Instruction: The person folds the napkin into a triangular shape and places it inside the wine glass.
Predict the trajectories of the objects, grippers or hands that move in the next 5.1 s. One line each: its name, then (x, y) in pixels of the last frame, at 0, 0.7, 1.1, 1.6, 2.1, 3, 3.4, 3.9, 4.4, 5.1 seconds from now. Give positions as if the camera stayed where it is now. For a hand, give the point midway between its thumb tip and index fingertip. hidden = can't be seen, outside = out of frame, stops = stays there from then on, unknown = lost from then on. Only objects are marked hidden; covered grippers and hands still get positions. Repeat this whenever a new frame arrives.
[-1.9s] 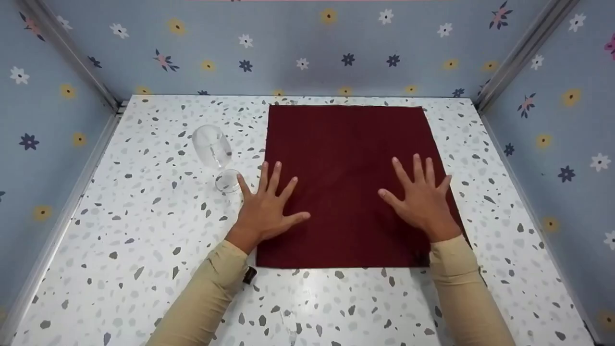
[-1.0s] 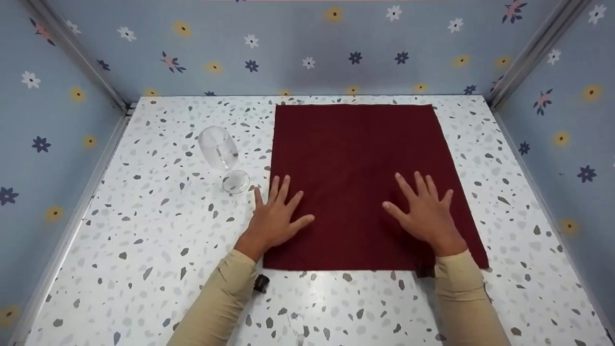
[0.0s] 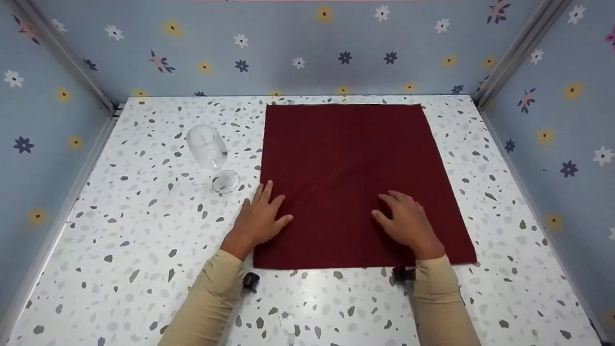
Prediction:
left hand: (281, 200) (276, 187) stops
right hand: (370, 199) (375, 200) (374, 200) (374, 201) (375, 200) (377, 200) (378, 191) (387, 164) (393, 149) (394, 149)

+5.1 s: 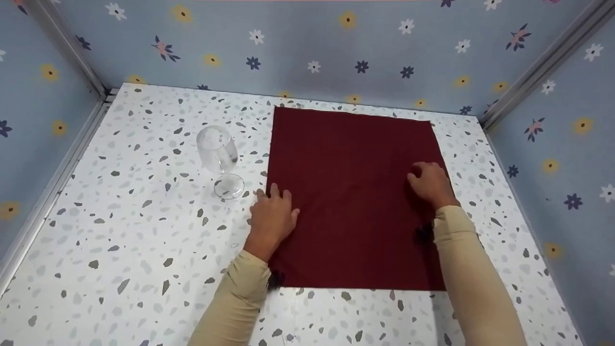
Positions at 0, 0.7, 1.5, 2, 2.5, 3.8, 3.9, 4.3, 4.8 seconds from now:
right hand: (405, 166) (419, 161) (415, 149) (416, 152) (416, 147) (415, 127) (414, 125) (412, 126) (405, 126)

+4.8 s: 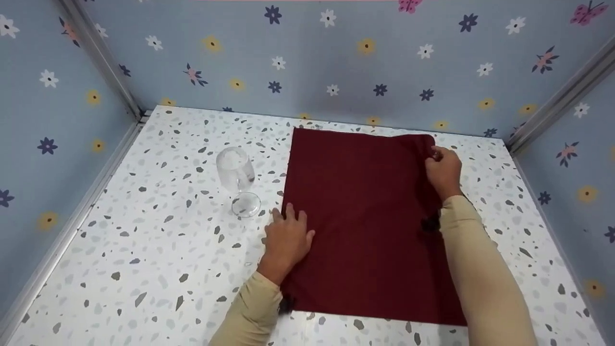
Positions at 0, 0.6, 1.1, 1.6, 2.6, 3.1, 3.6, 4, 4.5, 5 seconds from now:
right hand: (425, 148) (420, 154) (420, 148) (414, 159) (403, 180) (392, 183) (391, 185) stops

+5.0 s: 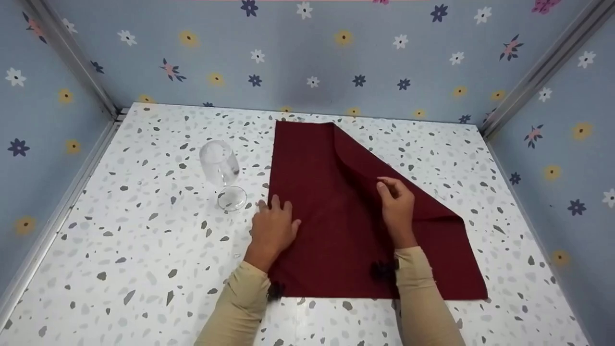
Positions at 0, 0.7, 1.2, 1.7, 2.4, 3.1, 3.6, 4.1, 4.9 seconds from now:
dark red cloth napkin: (356, 209) (353, 210) (352, 211) (350, 213) (350, 214) (348, 215) stops
right hand: (371, 176) (351, 185) (340, 191) (331, 197) (325, 202) (317, 209) (312, 214) (305, 219) (297, 224)

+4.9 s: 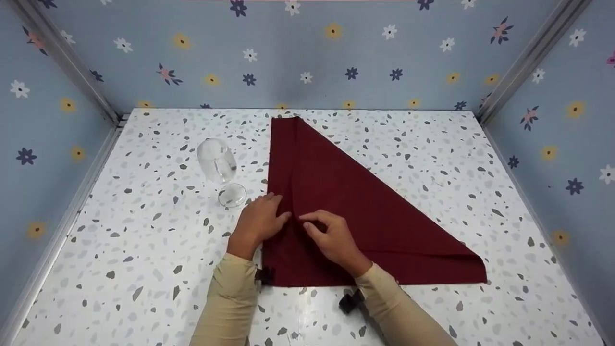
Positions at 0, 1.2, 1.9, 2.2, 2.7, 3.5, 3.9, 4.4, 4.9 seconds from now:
right hand: (295, 216) (288, 229) (286, 234) (285, 236) (281, 239) (279, 247) stops

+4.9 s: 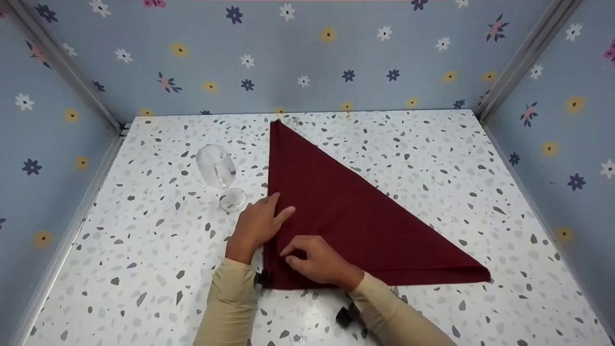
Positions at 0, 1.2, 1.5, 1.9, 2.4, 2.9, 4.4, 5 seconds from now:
right hand: (278, 253) (272, 262) (271, 264) (270, 265) (270, 266) (270, 266) (269, 268) (272, 264)

